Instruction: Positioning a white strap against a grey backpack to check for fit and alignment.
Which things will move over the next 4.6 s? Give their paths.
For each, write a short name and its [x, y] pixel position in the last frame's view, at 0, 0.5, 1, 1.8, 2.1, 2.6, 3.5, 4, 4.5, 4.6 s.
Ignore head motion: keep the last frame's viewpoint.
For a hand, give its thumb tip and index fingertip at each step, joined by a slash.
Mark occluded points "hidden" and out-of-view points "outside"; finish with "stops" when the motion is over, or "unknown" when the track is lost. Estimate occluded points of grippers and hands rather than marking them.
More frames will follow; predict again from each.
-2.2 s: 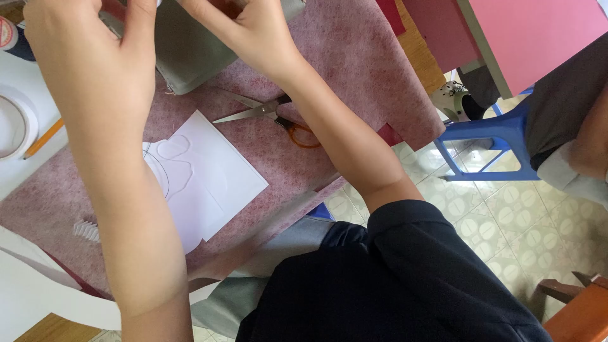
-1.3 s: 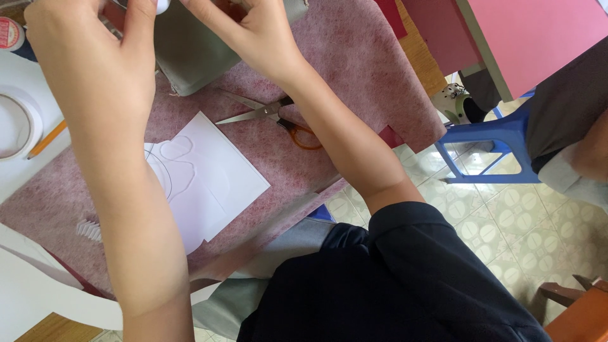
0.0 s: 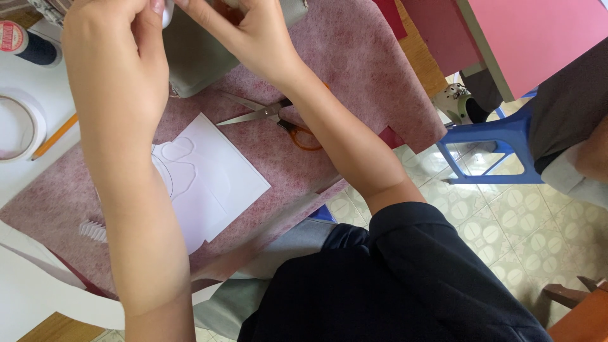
white strap: [168, 13] [173, 16] [173, 19] outside [202, 103] [175, 117] [163, 60] [131, 11] [144, 3] [165, 9]
left hand: outside/[146, 38] [157, 4]/[148, 25] [163, 1]/[144, 22] outside/[176, 10] outside outside/[122, 10] outside outside outside outside
right hand: outside/[215, 27] [189, 1]/[200, 22] [192, 4]/[207, 18] outside outside outside outside outside outside outside

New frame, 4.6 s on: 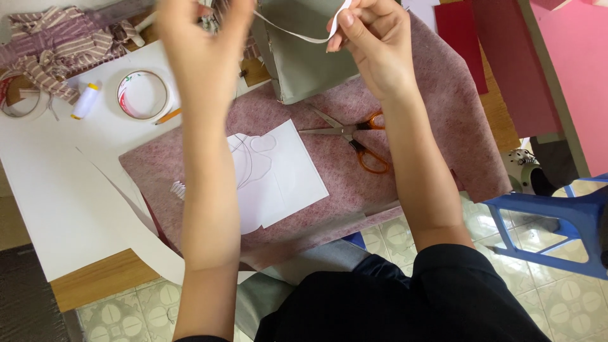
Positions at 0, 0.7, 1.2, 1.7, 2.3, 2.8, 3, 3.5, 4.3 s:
white strap: [295, 34] [327, 12] [325, 7] [326, 6] [328, 6] [327, 34] [309, 19] [325, 23] [316, 38]
left hand: outside/[231, 10] [317, 18]/[311, 26] [318, 16]/[310, 19] [317, 16]/[311, 22] [317, 21]/[309, 27] [313, 9]/outside outside [269, 9]/outside [261, 8]/outside
right hand: [343, 16]/[339, 18] [324, 26]/[322, 24] [323, 23]/[324, 24] [322, 23]/[323, 24] [327, 23]/[324, 23] [347, 17]/[346, 11] [370, 3]/[369, 4] outside outside

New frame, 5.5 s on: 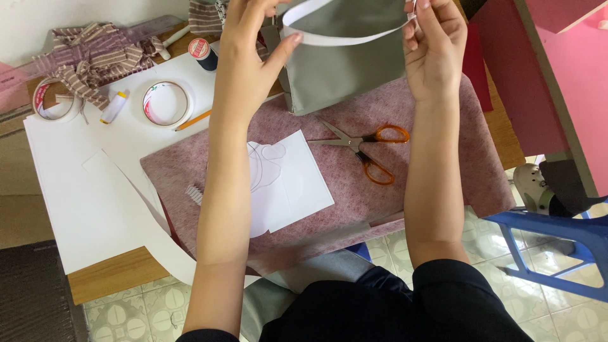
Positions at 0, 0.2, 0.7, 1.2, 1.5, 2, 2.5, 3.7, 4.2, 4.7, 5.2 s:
white strap: [333, 41] [333, 43] outside outside outside outside outside [333, 11] outside outside [279, 41]
left hand: [292, 32]/[285, 2] [269, 29]/outside [275, 1]/outside [301, 42]/[291, 18] [308, 61]/[287, 28] [303, 62]/[291, 34] [300, 59]/[291, 32] [287, 57]/[280, 41] [287, 57]/[262, 24] [280, 61]/[282, 37] [317, 72]/[317, 65]
right hand: outside/[420, 2] outside [411, 11]/[411, 7] outside outside outside outside outside outside outside [331, 61]/[330, 55]

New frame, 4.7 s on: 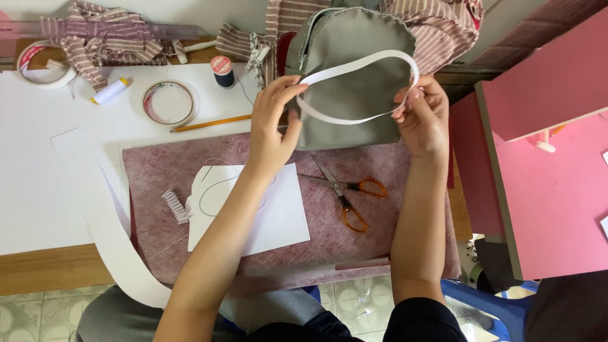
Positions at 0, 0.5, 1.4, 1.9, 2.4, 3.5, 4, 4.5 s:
white strap: [351, 66] [301, 90] [292, 88] [295, 81] stops
left hand: [297, 106]/[307, 88] [327, 126]/[329, 120] [324, 118]/[325, 114] [321, 115]/[327, 108] [321, 113]/[327, 108] [323, 116]/[331, 105] [324, 119]/[333, 105] [320, 116]/[326, 102]
right hand: [413, 91]/[412, 86] [340, 119]/[340, 114] [327, 119]/[329, 112] [328, 119]/[330, 109] [330, 115]/[343, 94] [335, 108]/[335, 96] [331, 112]/[330, 105] [331, 111]/[331, 108]

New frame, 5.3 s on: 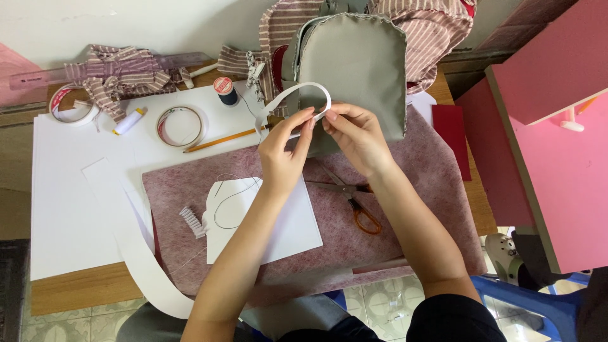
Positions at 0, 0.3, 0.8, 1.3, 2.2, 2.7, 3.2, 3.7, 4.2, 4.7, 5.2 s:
white strap: [285, 93] [284, 94] [283, 96] [286, 98] [286, 93] [286, 94] [285, 93] [286, 93] [276, 104] [288, 101] [296, 108]
left hand: [312, 121]/[313, 110] [312, 122]/[312, 116] [315, 126]/[316, 130] [317, 131]/[319, 137] [315, 129]/[313, 134] [315, 128]/[313, 136] [312, 128]/[310, 135] [315, 128]/[311, 131] [318, 126]/[309, 134] [287, 109]/[279, 93] [293, 115]/[295, 109]
right hand: [328, 115]/[323, 110] [321, 120]/[319, 111] [320, 125]/[319, 114] [323, 130]/[324, 122] [323, 129]/[319, 126] [319, 130]/[319, 125] [316, 128]/[318, 123] [319, 123]/[319, 117] [318, 123]/[317, 116] [335, 105]/[332, 103] [348, 100]/[343, 93]

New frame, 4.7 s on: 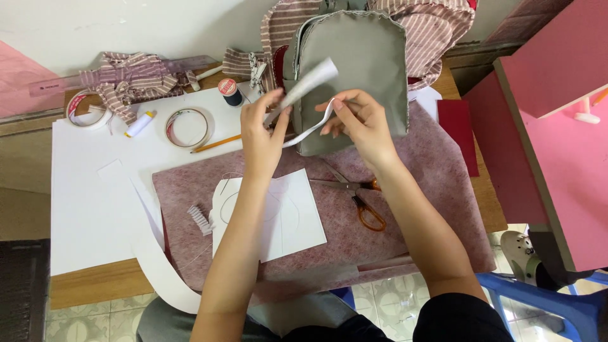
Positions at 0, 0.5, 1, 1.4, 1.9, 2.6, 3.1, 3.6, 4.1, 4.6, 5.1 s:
white strap: [290, 100] [298, 106] [293, 110] [289, 108] [288, 117] [299, 108] [298, 109] [311, 97] [325, 76] [336, 78] [337, 76]
left hand: [290, 108]/[281, 92] [295, 113]/[297, 108] [285, 113]/[293, 107] [274, 109]/[283, 96] [274, 111]/[279, 95] [305, 120]/[303, 124] [316, 121]/[318, 124] [254, 96]/[260, 96] [287, 111]/[283, 93] [278, 109]/[266, 92] [276, 109]/[263, 93]
right hand: [337, 102]/[334, 100] [349, 97]/[344, 90] [348, 100]/[337, 91] [333, 117]/[324, 107] [325, 127]/[317, 127] [327, 123]/[321, 125] [318, 134]/[314, 138] [363, 108]/[356, 109] [398, 89]/[391, 89] [417, 80]/[413, 83] [412, 81]/[408, 83]

